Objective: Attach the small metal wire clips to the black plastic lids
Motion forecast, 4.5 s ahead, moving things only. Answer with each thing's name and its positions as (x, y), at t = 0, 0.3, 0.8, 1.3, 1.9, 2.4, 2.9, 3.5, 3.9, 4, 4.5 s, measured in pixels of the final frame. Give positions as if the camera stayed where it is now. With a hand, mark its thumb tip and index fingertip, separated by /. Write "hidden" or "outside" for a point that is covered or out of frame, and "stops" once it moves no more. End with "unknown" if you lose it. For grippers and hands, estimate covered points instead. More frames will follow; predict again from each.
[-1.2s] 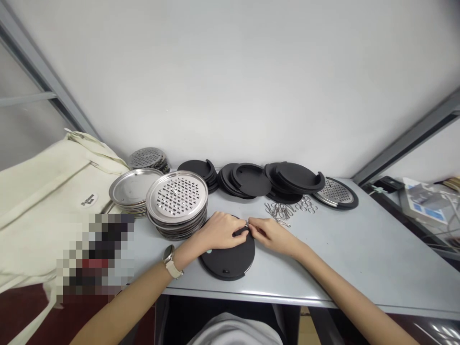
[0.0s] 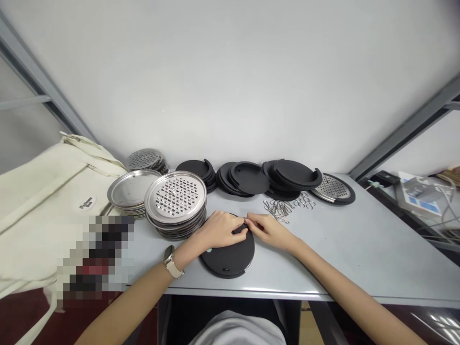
right hand: (247, 223)/(254, 231) (249, 220)/(252, 227) (247, 220)/(254, 230) (246, 221)/(252, 231) (246, 220)/(253, 231) (246, 221)/(255, 231) (248, 221)/(259, 230) (246, 221)/(252, 232) (247, 222)/(249, 232) (247, 222)/(249, 232) (247, 223)/(242, 229)

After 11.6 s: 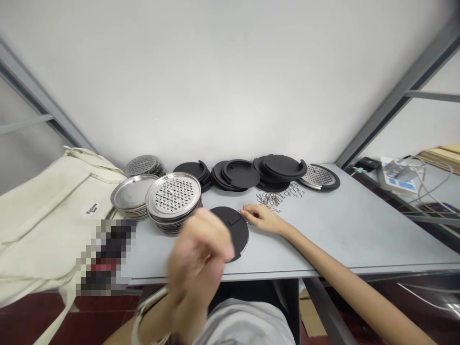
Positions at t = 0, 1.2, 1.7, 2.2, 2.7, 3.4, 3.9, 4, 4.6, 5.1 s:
left hand: (238, 238)/(244, 242) (247, 227)/(251, 226) (299, 244)/(310, 252) (300, 241)/(311, 251) (302, 246)/(309, 253) (263, 227)/(257, 228) (240, 221)/(234, 221) stops

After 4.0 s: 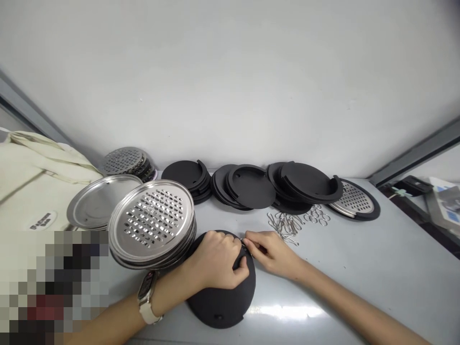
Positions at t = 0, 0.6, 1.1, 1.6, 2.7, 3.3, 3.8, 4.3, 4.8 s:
left hand: (243, 259)/(236, 253) (243, 256)/(236, 256) (242, 256)/(235, 256) (244, 254)/(237, 255) (241, 257)/(233, 253) (241, 255)/(232, 255) (242, 256)/(234, 254) (242, 255)/(234, 254) (240, 241)/(239, 241)
right hand: (247, 243)/(259, 253) (248, 244)/(254, 257) (248, 245)/(254, 258) (249, 246)/(260, 258) (248, 244)/(259, 255) (249, 247)/(260, 255) (252, 253)/(259, 258) (251, 252)/(261, 260) (250, 247)/(258, 257)

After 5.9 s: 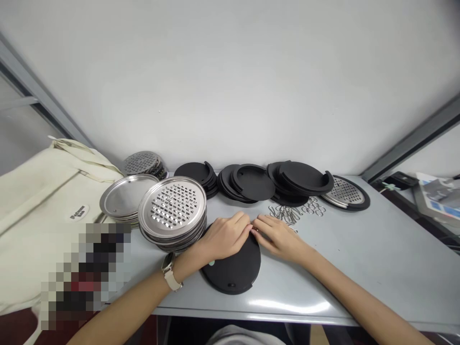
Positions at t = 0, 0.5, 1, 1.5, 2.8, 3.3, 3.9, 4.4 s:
left hand: (249, 227)/(245, 230) (250, 241)/(239, 237) (249, 239)/(240, 237) (249, 238)/(241, 237) (253, 236)/(257, 228) stops
right hand: (255, 231)/(257, 236) (258, 235)/(266, 241) (257, 235)/(266, 242) (257, 235)/(267, 243) (254, 233)/(264, 246) stops

